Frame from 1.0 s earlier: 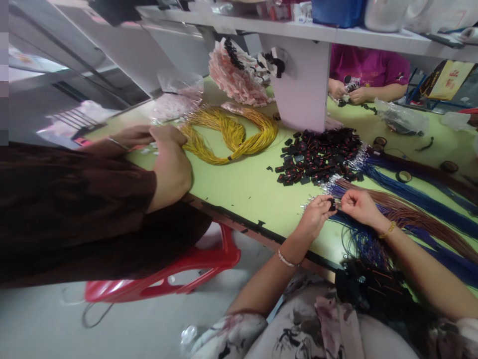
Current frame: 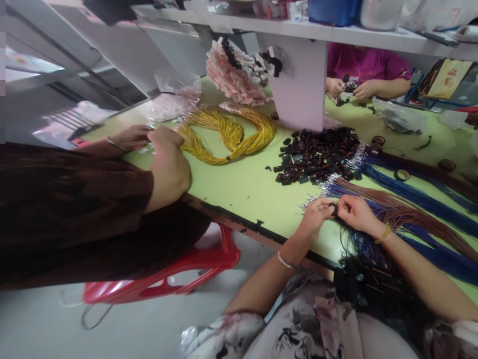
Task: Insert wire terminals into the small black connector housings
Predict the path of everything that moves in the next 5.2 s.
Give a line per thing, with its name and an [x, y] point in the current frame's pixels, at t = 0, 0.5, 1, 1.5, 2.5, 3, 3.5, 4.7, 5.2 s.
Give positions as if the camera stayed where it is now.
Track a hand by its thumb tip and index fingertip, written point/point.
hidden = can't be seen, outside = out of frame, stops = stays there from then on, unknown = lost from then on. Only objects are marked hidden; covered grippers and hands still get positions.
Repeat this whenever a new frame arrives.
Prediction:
small black connector housing: hidden hidden hidden [300, 187] [315, 203] [317, 205] [320, 210] [323, 211] [325, 215]
blue wire with terminal: hidden hidden hidden [328, 207] [323, 207] [323, 208] [325, 211] [335, 218] hidden
left hand: [336, 208]/[333, 204] [377, 296]/[389, 298] [305, 182]/[310, 178] [303, 191]/[306, 185] [315, 199]/[317, 196] [316, 202]/[319, 198] [320, 205]/[320, 201] [325, 209]/[325, 207] [335, 219]/[334, 217]
right hand: [341, 210]/[343, 214] [349, 201]/[348, 206] [341, 218]/[338, 219] [332, 212]/[334, 215] [327, 210]/[330, 216] [328, 212]/[330, 217] [327, 212]/[330, 218] [350, 195]/[350, 198] [349, 193]/[349, 195]

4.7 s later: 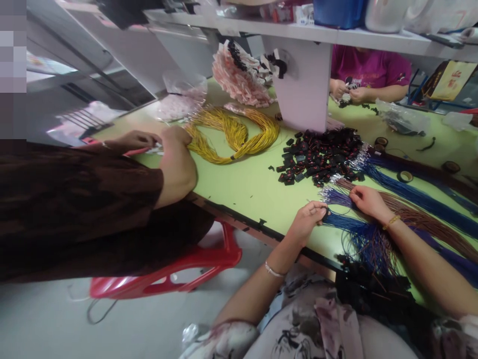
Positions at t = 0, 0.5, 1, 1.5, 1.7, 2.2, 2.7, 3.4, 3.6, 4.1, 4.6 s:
small black connector housing: [326, 211] [327, 215] [330, 208] [332, 210] [336, 210] [341, 208] [330, 204] [330, 206] [332, 210] stops
purple wire with terminal: hidden hidden [343, 183] [338, 181] [335, 181] [337, 185] [336, 202] [336, 206] [336, 208] hidden hidden
left hand: [327, 209]/[327, 208] [337, 219]/[336, 217] [333, 209]/[332, 205] [336, 208]/[334, 205] [337, 208]/[336, 205] [343, 207]/[344, 202] [330, 202]/[330, 197] [330, 204]/[331, 200] [333, 207]/[332, 203] stops
right hand: [352, 196]/[353, 199] [352, 194]/[351, 196] [349, 191]/[351, 195] [345, 186]/[345, 190] [339, 186]/[341, 189] [338, 189]/[340, 193] [340, 204]/[341, 208] [339, 211]/[342, 216] [338, 212]/[341, 217] [341, 205]/[342, 211] [354, 184]/[354, 187]

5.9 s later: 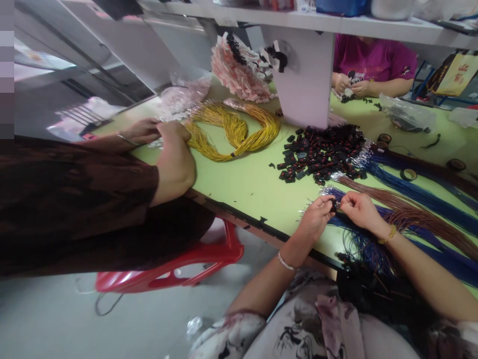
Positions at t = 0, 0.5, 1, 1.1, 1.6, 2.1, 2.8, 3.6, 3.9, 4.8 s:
small black connector housing: [333, 205] [335, 206] [335, 207] [336, 208] [336, 226] [337, 250] stops
small black connector housing: hidden hidden hidden hidden hidden hidden [303, 175] [320, 198] [321, 199] [324, 206]
blue wire with terminal: hidden hidden hidden hidden hidden hidden [332, 204] [327, 200] [327, 201] [338, 215]
left hand: [335, 203]/[334, 199] [335, 203]/[335, 200] [337, 205]/[336, 201] [337, 205]/[336, 201] [370, 252]/[384, 248] [345, 211]/[356, 207] [307, 179]/[306, 172] [320, 196]/[322, 191] [319, 197]/[321, 192] [327, 206]/[325, 203]
right hand: [342, 206]/[345, 211] [343, 206]/[346, 211] [342, 207]/[343, 212] [342, 208]/[343, 213] [350, 201]/[349, 207] [339, 214]/[338, 217] [336, 208]/[338, 213] [331, 204]/[335, 210] [330, 204]/[335, 211] [343, 194]/[345, 198]

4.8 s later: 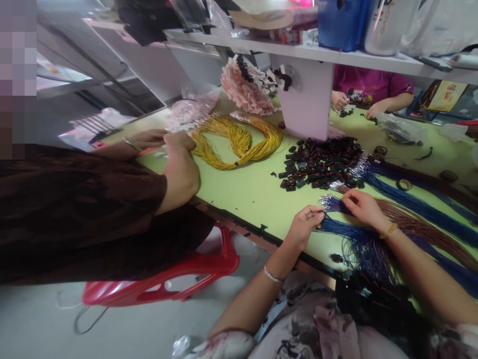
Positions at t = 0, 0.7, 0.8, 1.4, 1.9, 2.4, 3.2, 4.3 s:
small black connector housing: [323, 214] [326, 211] [326, 211] [328, 209] [330, 211] [331, 214] [329, 214] [332, 211]
purple wire with terminal: hidden [344, 196] [341, 196] [335, 204] [335, 210] [335, 213] hidden hidden
left hand: [326, 215]/[324, 212] [328, 210]/[327, 207] [329, 209]/[327, 206] [329, 205]/[329, 202] [330, 206]/[330, 203] [332, 209]/[329, 207] [333, 211]/[330, 209] [334, 208]/[333, 206]
right hand: [342, 203]/[343, 207] [347, 198]/[348, 201] [344, 197]/[345, 201] [336, 205]/[338, 208] [338, 214]/[342, 216] [335, 215]/[339, 218] [344, 197]/[344, 198] [353, 189]/[354, 192]

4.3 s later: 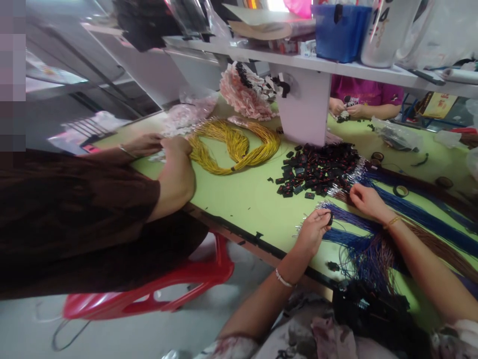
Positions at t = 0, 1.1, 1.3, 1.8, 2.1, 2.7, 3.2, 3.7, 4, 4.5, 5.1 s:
small black connector housing: [310, 195] [310, 195] [310, 195] [310, 195] [310, 195] [310, 195] [304, 197] [297, 199] [312, 211] [316, 216] [320, 225]
brown wire with terminal: [349, 191] [336, 217] [336, 218] [337, 219] [335, 220] hidden hidden hidden hidden hidden hidden
left hand: [332, 215]/[330, 213] [331, 215]/[329, 212] [332, 216]/[329, 212] [334, 218]/[331, 215] [333, 218]/[330, 215] [389, 294]/[397, 292] [314, 201]/[322, 195] [304, 202]/[304, 194] [312, 211]/[311, 205] [316, 216]/[317, 210] [321, 221]/[318, 217]
right hand: [351, 195]/[352, 199] [340, 220]/[342, 225] [339, 220]/[343, 225] [339, 221]/[341, 226] [337, 220]/[338, 225] [339, 220]/[341, 225] [334, 228]/[334, 231] [328, 219]/[328, 223] [323, 218]/[325, 223] [326, 221]/[329, 226] [325, 226]/[328, 232]

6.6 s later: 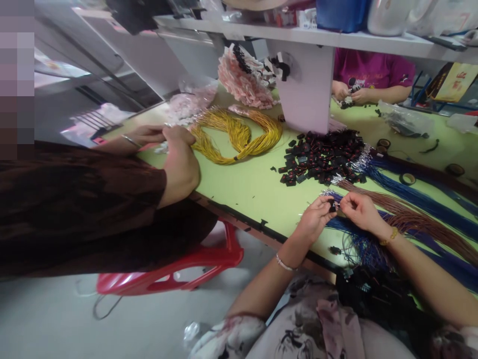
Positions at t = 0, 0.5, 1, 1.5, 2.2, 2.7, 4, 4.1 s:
brown wire with terminal: hidden hidden hidden hidden hidden [356, 182] [342, 207] [342, 208]
right hand: [343, 207]/[343, 210] [343, 210]/[343, 212] [343, 211]/[341, 214] [343, 211]/[341, 213] [359, 188]/[360, 190] [359, 183]/[360, 186] [344, 209]/[345, 213] [343, 209]/[345, 213]

